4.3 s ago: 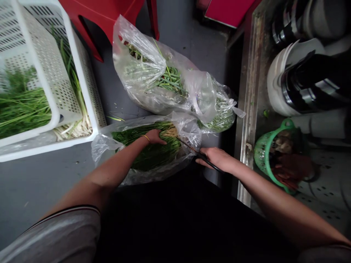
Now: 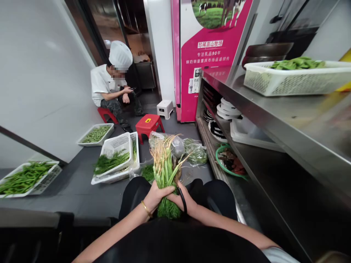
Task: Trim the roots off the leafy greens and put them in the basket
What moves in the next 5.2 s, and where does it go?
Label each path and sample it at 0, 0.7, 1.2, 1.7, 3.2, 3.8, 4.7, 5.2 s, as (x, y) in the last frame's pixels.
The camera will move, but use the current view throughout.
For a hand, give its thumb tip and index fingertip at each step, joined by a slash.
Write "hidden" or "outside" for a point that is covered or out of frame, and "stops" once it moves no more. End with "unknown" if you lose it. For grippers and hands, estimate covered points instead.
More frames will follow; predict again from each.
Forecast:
bunch of leafy greens with roots: (166, 181) (165, 178) (177, 169) (164, 166) (173, 166) (176, 166) (171, 168) (171, 171)
black-handled scissors: (181, 191) (180, 183) (190, 173) (197, 171) (199, 183) (200, 186) stops
left hand: (174, 188)/(173, 174) (170, 172)/(172, 170) (187, 176)/(185, 167) (170, 169)/(172, 165) (177, 176)/(173, 180) (179, 172)/(182, 172) (176, 176)/(174, 178) (178, 183)/(174, 182)
right hand: (167, 196)/(166, 180) (172, 199)/(174, 180) (176, 183)/(176, 171) (190, 167)/(187, 169) (196, 189)/(199, 191) stops

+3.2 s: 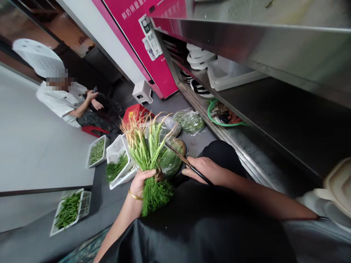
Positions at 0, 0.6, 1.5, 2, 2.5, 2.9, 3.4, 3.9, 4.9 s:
black-handled scissors: (186, 162) (189, 164) (189, 164) (189, 164) (196, 163) (198, 162) (197, 163) stops
left hand: (157, 171)/(156, 176) (154, 167)/(162, 162) (157, 171)/(158, 172) (163, 175)/(161, 174) (159, 176)/(154, 167) (157, 174)/(153, 166) (156, 176)/(154, 179) (158, 179)/(153, 184) (158, 180)/(154, 176)
right hand: (183, 171)/(190, 169) (184, 171)/(191, 167) (186, 172)/(193, 171) (185, 172)/(191, 169) (192, 170)/(199, 167) (194, 170)/(202, 168) (196, 171)/(201, 169) (195, 172)/(202, 167) (192, 172)/(200, 170)

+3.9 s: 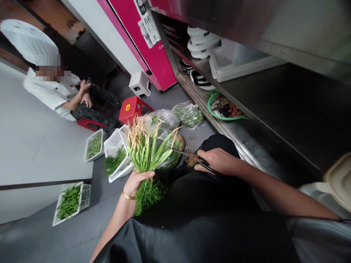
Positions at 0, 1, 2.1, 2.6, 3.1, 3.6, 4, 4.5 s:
black-handled scissors: (196, 159) (195, 159) (191, 160) (190, 157) (195, 160) (192, 152) (188, 160) (191, 161)
left hand: (156, 173)/(151, 179) (157, 174)/(152, 170) (157, 172)/(154, 177) (158, 173)/(156, 178) (157, 172)/(153, 173) (161, 174)/(158, 169) (161, 172)/(158, 168) (160, 172)/(156, 171)
right hand: (194, 166)/(202, 161) (191, 166)/(199, 164) (187, 167)/(196, 162) (186, 164)/(195, 158) (192, 166)/(200, 164) (187, 156)/(196, 153) (185, 168)/(195, 162) (189, 165)/(196, 164)

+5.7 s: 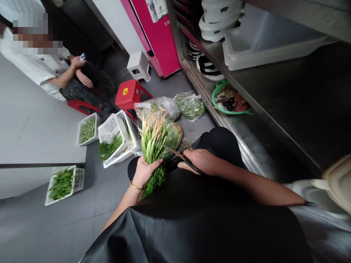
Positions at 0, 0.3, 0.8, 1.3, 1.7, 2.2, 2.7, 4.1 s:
black-handled scissors: (184, 158) (185, 156) (184, 156) (190, 150) (184, 156) (190, 158) (190, 156) (193, 157)
right hand: (178, 164)/(187, 160) (183, 163)/(191, 159) (181, 164)/(189, 159) (185, 159)/(191, 158) (181, 163)/(190, 158) (187, 166)/(196, 162) (185, 161)/(194, 158) (189, 164)/(197, 159)

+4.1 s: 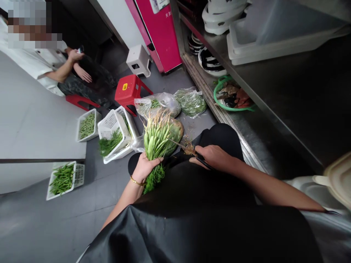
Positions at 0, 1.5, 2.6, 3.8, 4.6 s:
black-handled scissors: (194, 153) (196, 142) (193, 146) (197, 150) (192, 154)
left hand: (163, 158)/(159, 154) (165, 161)/(161, 156) (165, 164)/(162, 158) stops
right hand: (190, 160)/(198, 155) (191, 151)/(197, 158) (189, 154)/(198, 148) (196, 159)/(204, 159) (188, 162)/(195, 165)

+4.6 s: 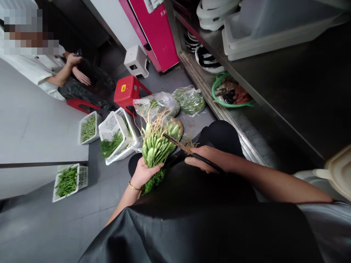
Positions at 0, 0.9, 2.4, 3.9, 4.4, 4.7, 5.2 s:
bunch of leafy greens with roots: (156, 151) (154, 151) (155, 152) (150, 154) (145, 152) (143, 151) (138, 150)
black-handled scissors: (190, 152) (188, 149) (184, 153) (213, 132) (219, 109) (206, 124) (192, 139)
left hand: (164, 164)/(161, 158) (160, 169)/(158, 163) (163, 169)/(160, 168) (155, 172)/(155, 168) unknown
right hand: (185, 160)/(193, 163) (184, 157)/(194, 153) (179, 161)/(188, 158) (203, 137)/(205, 145) (198, 123)/(202, 130) unknown

